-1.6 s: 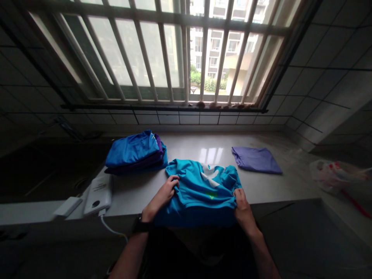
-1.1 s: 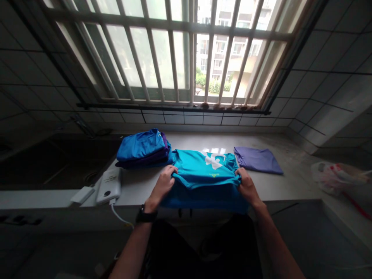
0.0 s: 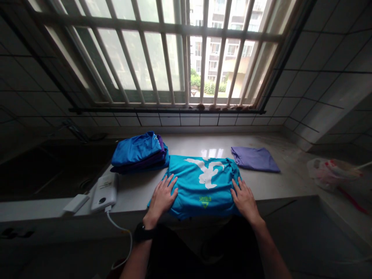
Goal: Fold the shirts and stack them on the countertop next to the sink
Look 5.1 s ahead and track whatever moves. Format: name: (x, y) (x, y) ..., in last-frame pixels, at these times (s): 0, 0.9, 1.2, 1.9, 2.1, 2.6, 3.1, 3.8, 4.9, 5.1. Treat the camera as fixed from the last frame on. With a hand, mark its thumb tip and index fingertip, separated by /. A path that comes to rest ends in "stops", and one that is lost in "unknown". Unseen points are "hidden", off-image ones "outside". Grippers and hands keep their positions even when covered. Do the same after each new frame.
turquoise T-shirt with white print: (203, 186) (200, 176) (199, 174) (200, 177) (200, 176) (206, 190) (208, 178) (199, 176) (204, 175) (205, 175)
left hand: (177, 188)/(178, 178) (180, 187)/(176, 178) (180, 184)/(176, 176) (182, 194)/(180, 183) (183, 197)/(179, 184) (166, 220)/(178, 208) (173, 166)/(171, 162) (194, 195)/(190, 183) (191, 169)/(187, 162) (191, 170)/(186, 166)
right hand: (233, 189)/(232, 180) (217, 179)/(219, 171) (217, 181)/(215, 173) (202, 214)/(197, 195) (209, 211)/(196, 195) (237, 220)/(225, 210) (238, 170)/(235, 161) (214, 174)/(208, 167) (218, 169)/(218, 165) (220, 169)/(219, 164)

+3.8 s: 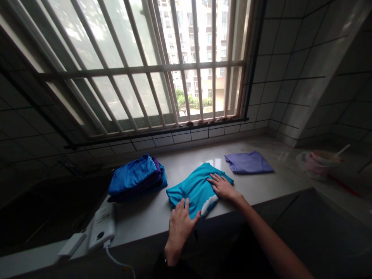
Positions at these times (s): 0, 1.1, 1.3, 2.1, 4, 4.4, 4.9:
turquoise T-shirt with white print: (198, 190) (202, 188) (203, 188) (139, 151) (139, 172) (135, 174) (135, 174)
left hand: (196, 211)/(191, 199) (189, 184)/(184, 178) (190, 186)/(184, 183) (130, 148)/(124, 150) (145, 164)/(145, 166) (147, 157)/(147, 154) (191, 178)/(195, 175)
right hand: (212, 185)/(206, 179) (216, 180)/(215, 175) (217, 179)/(216, 175) (215, 180)/(215, 178) stops

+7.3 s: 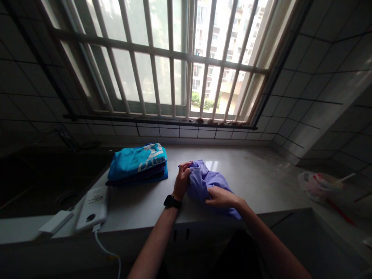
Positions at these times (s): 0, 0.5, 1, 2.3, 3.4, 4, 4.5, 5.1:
lavender T-shirt with neon print: (209, 186) (201, 200) (203, 196) (206, 196) (206, 200) (209, 202) (209, 208) (207, 204)
left hand: (188, 170)/(191, 167) (189, 174)/(188, 169) (184, 168)/(184, 159) (181, 171)/(182, 159) (197, 174)/(197, 177) (193, 179)/(197, 179) (196, 173)/(197, 177) (203, 199)/(206, 190)
right hand: (206, 203)/(205, 202) (203, 193)/(201, 184) (223, 181)/(224, 184) (223, 179)/(226, 183) (225, 193)/(226, 197) (216, 228)/(217, 225) (204, 221)/(200, 215) (210, 187)/(216, 189)

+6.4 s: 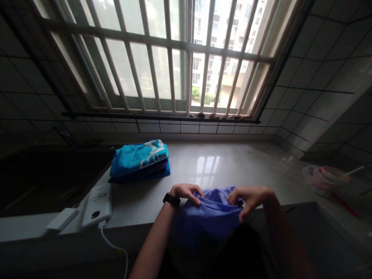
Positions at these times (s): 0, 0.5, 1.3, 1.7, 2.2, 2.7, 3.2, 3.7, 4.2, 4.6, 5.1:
lavender T-shirt with neon print: (209, 215) (206, 218) (208, 210) (211, 210) (200, 199) (201, 201) (204, 191) stops
left hand: (201, 206)/(201, 202) (197, 172)/(194, 175) (196, 167)/(193, 170) (197, 207)/(196, 200) (175, 159)/(177, 156) (200, 184)/(199, 174) (199, 170)/(196, 162) (196, 172)/(191, 163) (192, 174)/(186, 165) (193, 173)/(190, 167) (191, 173)/(189, 167)
right hand: (237, 219)/(242, 209) (226, 208)/(224, 201) (227, 175)/(225, 171) (226, 174)/(224, 171) (226, 174)/(223, 171) (223, 172)/(219, 171) (215, 175)/(217, 167) (218, 169)/(217, 163) (217, 169)/(218, 163) (221, 168)/(223, 164) (220, 168)/(224, 162)

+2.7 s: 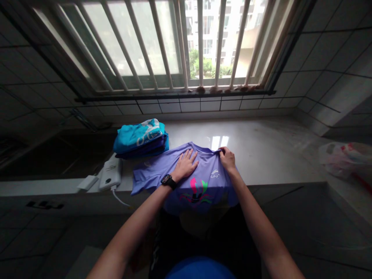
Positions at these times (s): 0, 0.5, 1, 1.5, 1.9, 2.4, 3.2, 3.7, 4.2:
lavender T-shirt with neon print: (198, 177) (202, 169) (203, 168) (203, 165) (202, 167) (202, 167) (203, 168) stops
left hand: (197, 162)/(197, 153) (197, 149)/(195, 142) (193, 151)/(190, 142) (190, 152)/(185, 144) (190, 152)/(188, 146) stops
right hand: (221, 151)/(217, 150) (213, 154)/(217, 146) (216, 148)/(217, 143) (216, 148)/(217, 143) (219, 147)/(223, 143) (219, 148)/(225, 141) (219, 143)/(220, 138) (245, 146)/(247, 148) unknown

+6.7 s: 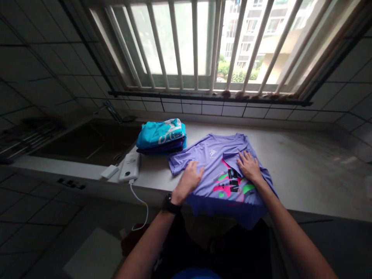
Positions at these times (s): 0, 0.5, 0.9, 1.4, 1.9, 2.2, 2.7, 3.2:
lavender T-shirt with neon print: (226, 176) (226, 175) (227, 176) (227, 175) (231, 176) (231, 178) (229, 177) (226, 151)
left hand: (201, 168)/(199, 163) (179, 161)/(178, 160) (199, 149)/(194, 132) (212, 166)/(213, 159) (219, 164)/(219, 155) (218, 161)/(218, 154) unknown
right hand: (238, 160)/(238, 153) (240, 160)/(238, 154) (240, 160)/(238, 154) (239, 160)/(238, 154) (232, 166)/(227, 159) (232, 166)/(227, 160) (238, 144)/(239, 143) (242, 110)/(245, 109)

